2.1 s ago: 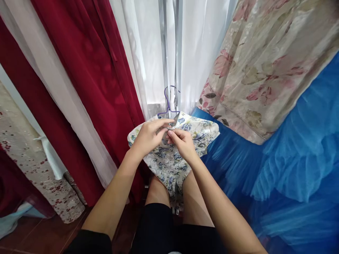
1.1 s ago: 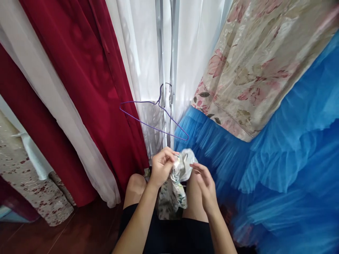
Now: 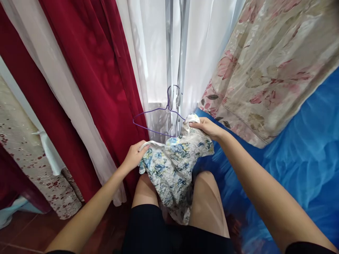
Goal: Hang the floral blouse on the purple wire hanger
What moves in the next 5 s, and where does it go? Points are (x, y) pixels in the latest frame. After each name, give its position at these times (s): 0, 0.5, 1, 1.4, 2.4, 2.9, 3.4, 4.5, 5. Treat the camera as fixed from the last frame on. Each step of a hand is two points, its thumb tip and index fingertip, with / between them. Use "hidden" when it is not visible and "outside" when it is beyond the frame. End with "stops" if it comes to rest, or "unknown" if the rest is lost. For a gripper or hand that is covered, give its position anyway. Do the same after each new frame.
white and blue floral blouse: (174, 168) (172, 148) (176, 154) (180, 155) (183, 165) (177, 163) (172, 159) (173, 155) (173, 159)
purple wire hanger: (168, 116) (168, 116) (168, 116) (169, 108) (201, 112) (173, 115) (178, 117) stops
right hand: (189, 124)/(190, 127) (191, 126)/(191, 128) (223, 116)/(223, 124) (223, 100)/(215, 112) (255, 135)/(248, 136) (232, 136)/(229, 135) (170, 177)/(170, 188) (183, 116)/(180, 124) (175, 132)/(176, 140)

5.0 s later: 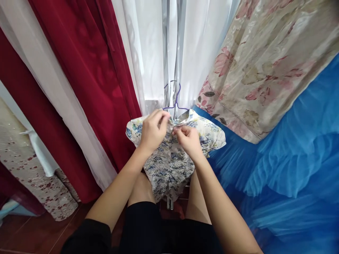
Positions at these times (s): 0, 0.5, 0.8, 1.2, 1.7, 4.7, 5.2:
white and blue floral blouse: (171, 155) (178, 156) (180, 177) (184, 192) (195, 192) hidden hidden
left hand: (166, 113)/(168, 116) (139, 149)/(139, 153) (154, 160)/(156, 160) (175, 166)/(178, 166) unknown
right hand: (172, 129)/(173, 137) (182, 146)/(179, 152) (199, 170)/(198, 172) (181, 177)/(170, 175) (209, 182)/(213, 183) (223, 189)/(199, 194) (194, 193)/(191, 202)

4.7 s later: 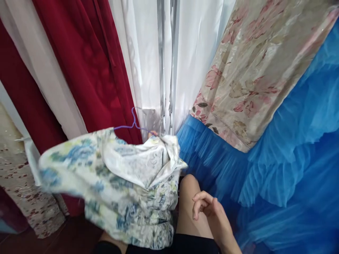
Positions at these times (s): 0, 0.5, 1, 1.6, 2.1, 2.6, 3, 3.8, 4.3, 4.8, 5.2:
white and blue floral blouse: hidden hidden (156, 168) (161, 162) (162, 161) (160, 167) (159, 164) (172, 166) (174, 192) (193, 203) (182, 172)
right hand: (214, 197)/(192, 203) (188, 203)/(185, 213) (170, 179)/(172, 190) (170, 185)/(169, 193) (171, 138)/(171, 144) (167, 139)/(165, 147) (161, 140)/(159, 146) (189, 172)/(186, 176) (177, 173)/(168, 179) unknown

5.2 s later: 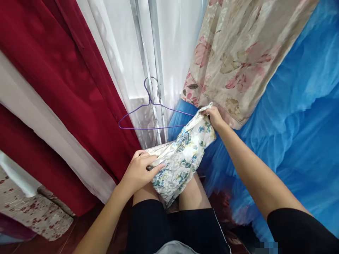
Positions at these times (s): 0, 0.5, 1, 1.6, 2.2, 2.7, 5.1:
white and blue floral blouse: (179, 159) (169, 159) (171, 148) (159, 150) (157, 162) (165, 153) hidden
left hand: (163, 166)/(153, 170) (140, 151)/(137, 158) (129, 143)/(125, 142) (114, 141)/(117, 142) (119, 114)/(122, 115) (127, 121)/(128, 125) unknown
right hand: (202, 113)/(204, 115) (183, 114)/(181, 112) (186, 115)/(182, 115) (194, 113)/(191, 111) (190, 120)/(187, 125) (202, 112)/(194, 115) (184, 163)/(181, 167)

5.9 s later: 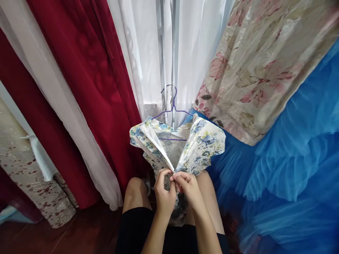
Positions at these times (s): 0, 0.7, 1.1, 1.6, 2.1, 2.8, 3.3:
white and blue floral blouse: (174, 155) (166, 154) (170, 160) (169, 149) (178, 165) (182, 206) (195, 195)
left hand: (171, 177)/(172, 173) (178, 186)/(181, 188) (169, 152)/(171, 146) (140, 110)/(142, 116) unknown
right hand: (174, 174)/(173, 182) (176, 130)/(178, 139) (178, 132)/(175, 137) (167, 144)/(166, 150) (183, 171)/(180, 177) (178, 189)/(170, 187) (218, 174)/(220, 175)

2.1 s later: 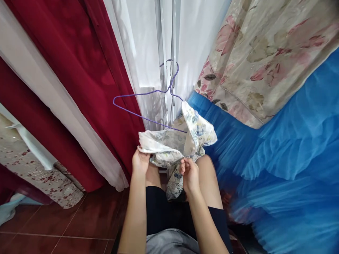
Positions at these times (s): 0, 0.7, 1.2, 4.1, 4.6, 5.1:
white and blue floral blouse: (179, 150) (185, 188) (197, 177) hidden (164, 144) (166, 146)
right hand: (184, 156)/(182, 161) (181, 173)/(172, 171) (222, 157)/(223, 158) (175, 203)/(170, 202) (169, 155)/(173, 163) (174, 159)/(177, 167)

